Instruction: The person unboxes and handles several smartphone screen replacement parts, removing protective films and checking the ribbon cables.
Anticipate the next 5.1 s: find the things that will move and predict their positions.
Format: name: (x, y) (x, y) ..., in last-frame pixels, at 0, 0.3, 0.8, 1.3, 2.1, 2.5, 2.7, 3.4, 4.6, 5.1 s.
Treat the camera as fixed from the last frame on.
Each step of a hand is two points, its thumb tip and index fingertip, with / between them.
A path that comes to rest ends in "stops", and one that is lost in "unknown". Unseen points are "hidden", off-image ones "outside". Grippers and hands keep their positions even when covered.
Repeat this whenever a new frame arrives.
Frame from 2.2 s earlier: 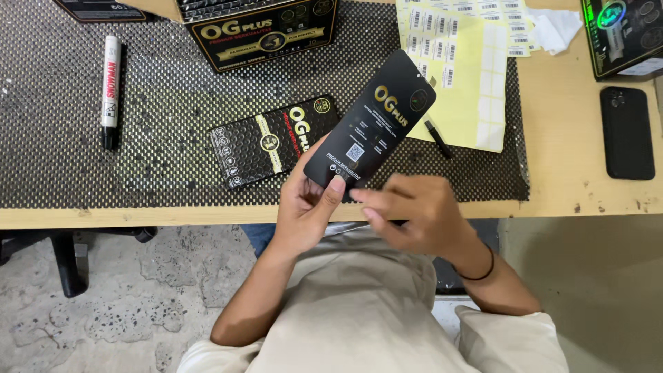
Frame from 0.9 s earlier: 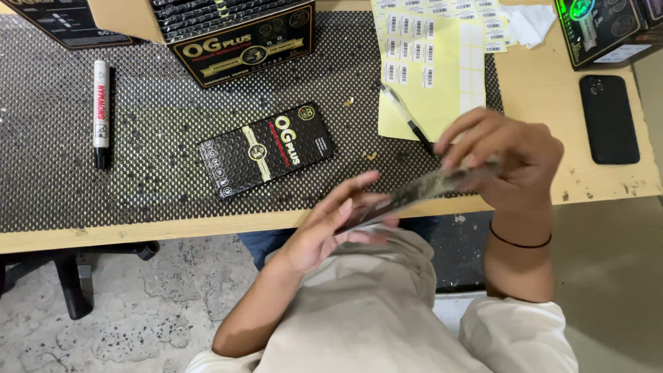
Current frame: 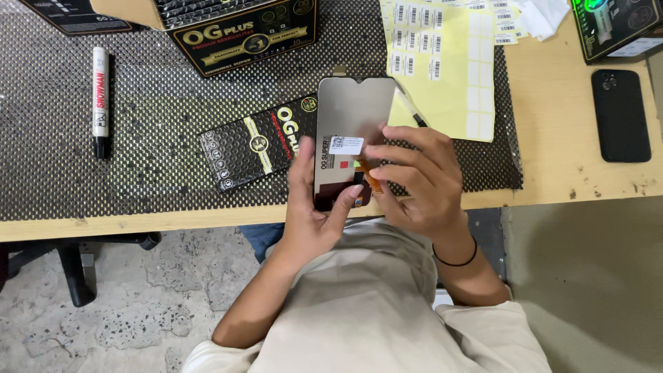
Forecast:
phone replacement screen with orange ribbon cable: (350, 143) (345, 139) (327, 142) (362, 141) (376, 104) (380, 118) (379, 122) (354, 116) (395, 52) (393, 49)
left hand: (354, 191)/(304, 138) (353, 184)/(348, 151) (339, 235)/(355, 208) (330, 210)/(329, 217) (373, 218)/(375, 202) (346, 218)/(349, 244) (343, 224)/(347, 250) (364, 219)/(365, 207) (370, 224)/(360, 198) (383, 267)/(388, 252)
right hand: (367, 173)/(370, 175) (366, 189)/(371, 193) (361, 178)/(355, 169) (381, 185)/(383, 177) (401, 150)/(399, 148) (404, 160)/(409, 161) (404, 165)/(412, 164) (383, 151)/(391, 156) (424, 79)/(424, 86) (423, 68)/(416, 66)

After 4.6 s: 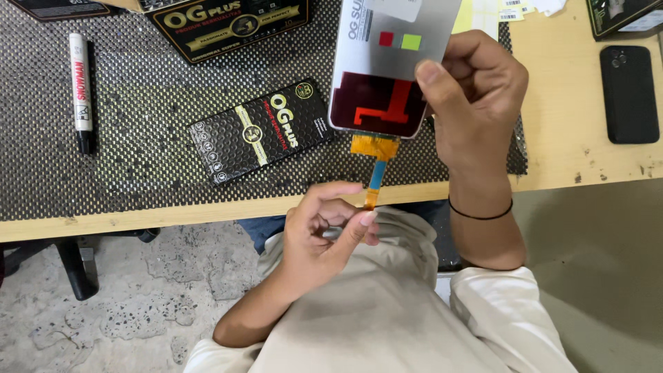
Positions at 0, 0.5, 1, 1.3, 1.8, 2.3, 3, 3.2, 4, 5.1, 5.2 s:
phone replacement screen with orange ribbon cable: (394, 31) (392, 27) (380, 31) (367, 43) (328, 149) (325, 156) (331, 125) (332, 127) (334, 129) (326, 134) (329, 137)
small white barcode sticker: (437, 47) (437, 47) (437, 47) (437, 47) (437, 47) (437, 47) (437, 47) (437, 47) (436, 44) (342, 138) (335, 132)
left hand: (370, 218)/(359, 191) (384, 264)/(389, 248) (390, 273)/(403, 258) (408, 271)/(396, 241) (381, 215)/(384, 220) (352, 204)/(360, 201) (313, 145)/(331, 130) (315, 148)/(328, 135) (320, 150)/(329, 156) (350, 161)/(330, 144) (353, 160)/(333, 145)
right hand: (426, 61)/(426, 68) (425, 48)/(416, 46) (419, 56)/(412, 57) (397, 79)/(394, 76) (369, 155)/(370, 163) (366, 160)/(368, 174) (432, 85)/(435, 54) (446, 53)/(447, 13) (434, 44)/(435, 26) (331, 143)/(351, 134) (321, 134)/(343, 129)

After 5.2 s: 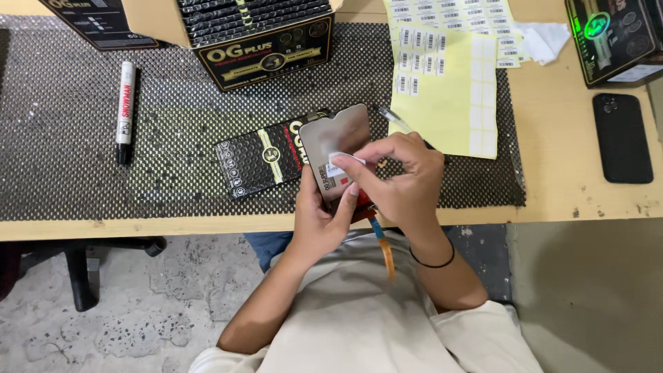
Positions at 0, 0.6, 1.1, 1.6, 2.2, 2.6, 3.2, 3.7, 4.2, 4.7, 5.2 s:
phone replacement screen with orange ribbon cable: (341, 163) (353, 169) (334, 162) (326, 174) (324, 178) (323, 177) (324, 178) (325, 178) (323, 176) (346, 184) (371, 158)
clear pen with black grip: (402, 124) (402, 124) (416, 134) (423, 214) (399, 200) (394, 197) (395, 197) (393, 195) (388, 196) (431, 151) (431, 151)
small white barcode sticker: (347, 159) (354, 159) (331, 151) (323, 165) (324, 174) (322, 172) (322, 174) (324, 174) (322, 173) (346, 167) (375, 135)
left hand: (362, 184)/(345, 170) (368, 194)/(350, 173) (350, 185)/(330, 157) (325, 173)/(316, 161) (328, 180)/(314, 167) (327, 179)/(312, 167) (326, 181)/(313, 169) (330, 179)/(317, 169) (326, 180)/(315, 171) (345, 177)/(340, 176) (337, 160)/(346, 149)
right hand: (334, 159)/(355, 156) (338, 171)/(379, 122) (423, 150)/(425, 138) (369, 192)/(394, 196) (349, 168)/(366, 189) (348, 164)/(363, 185) (350, 164)/(366, 188) (352, 163)/(368, 188) (350, 164)/(367, 192) (410, 146)/(457, 109) (393, 123)/(387, 69)

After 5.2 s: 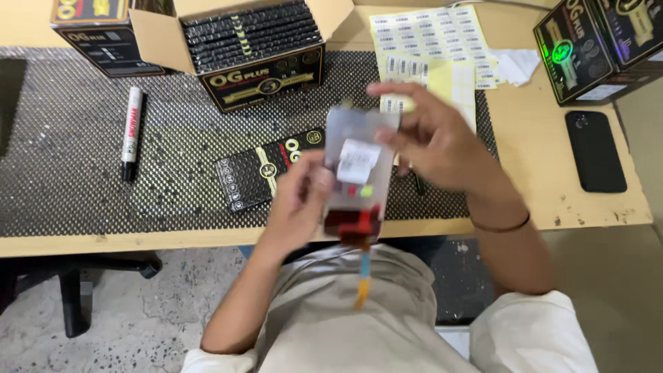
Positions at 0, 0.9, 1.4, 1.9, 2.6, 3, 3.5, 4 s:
phone replacement screen with orange ribbon cable: (358, 172) (382, 77) hidden hidden hidden hidden hidden hidden
black OG Plus bubble sleeve: (271, 169) (307, 168) (297, 156) (245, 40) (257, 11) (247, 26) (264, 33) (252, 34)
small white barcode sticker: (362, 151) (404, 65) hidden hidden hidden hidden hidden hidden
left hand: (328, 174)/(337, 165) (355, 175)/(301, 125) (353, 157)/(304, 107) (207, 66)/(196, 46) (240, 10)/outside (237, 20)/outside (258, 26)/(256, 33) (250, 53)/(231, 41)
right hand: (377, 140)/(370, 94) (427, 64)/(433, 41) (345, 154)/(334, 135) (327, 114)/(317, 86) (290, 51)/(298, 20) (300, 20)/outside (284, 36)/(279, 23) (278, 41)/(280, 36)

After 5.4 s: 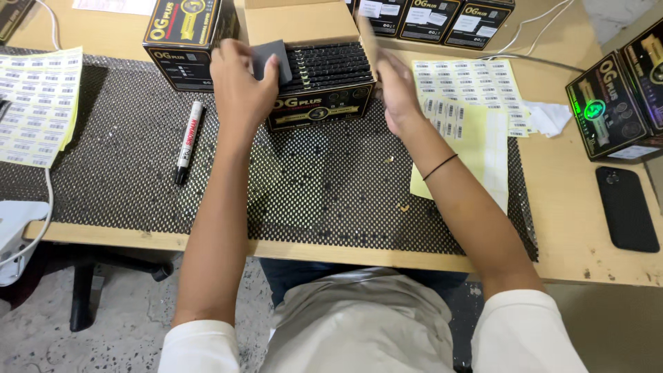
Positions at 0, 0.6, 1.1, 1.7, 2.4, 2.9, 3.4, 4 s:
black and gold OG Plus box: (314, 81) (348, 93) (374, 173) (367, 170) (359, 175) (180, 41) outside (192, 30)
left hand: (273, 58)/(251, 58) (302, 76)/(289, 31) (288, 166)/(314, 165) (335, 196)/(338, 175) (327, 215)/(309, 143) (253, 88)/(184, 68) outside (385, 92)/(374, 75)
right hand: (372, 56)/(370, 46) (402, 84)/(425, 46) (453, 197)/(435, 146) (413, 191)/(412, 179) (396, 212)/(408, 188) (410, 212)/(434, 180) (399, 214)/(410, 182) (415, 197)/(412, 165)

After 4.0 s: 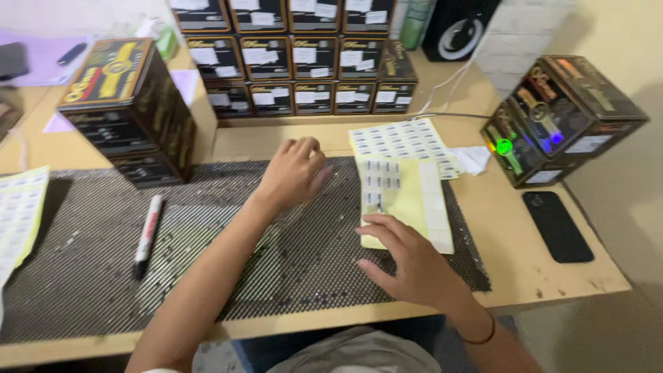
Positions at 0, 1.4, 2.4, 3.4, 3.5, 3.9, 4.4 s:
black and gold OG Plus box: (396, 81) (461, 79) (322, 256) (313, 251) (311, 254) (327, 244) (334, 237)
left hand: (332, 170)/(322, 158) (378, 172)/(373, 167) (333, 284)/(305, 255) (320, 285)/(315, 266) (321, 284)/(316, 266) (324, 279)/(317, 258) (295, 257)/(267, 245)
right hand: (361, 262)/(356, 233) (484, 92)/(511, 84) (358, 249)/(340, 213) (324, 210)/(328, 197) unknown

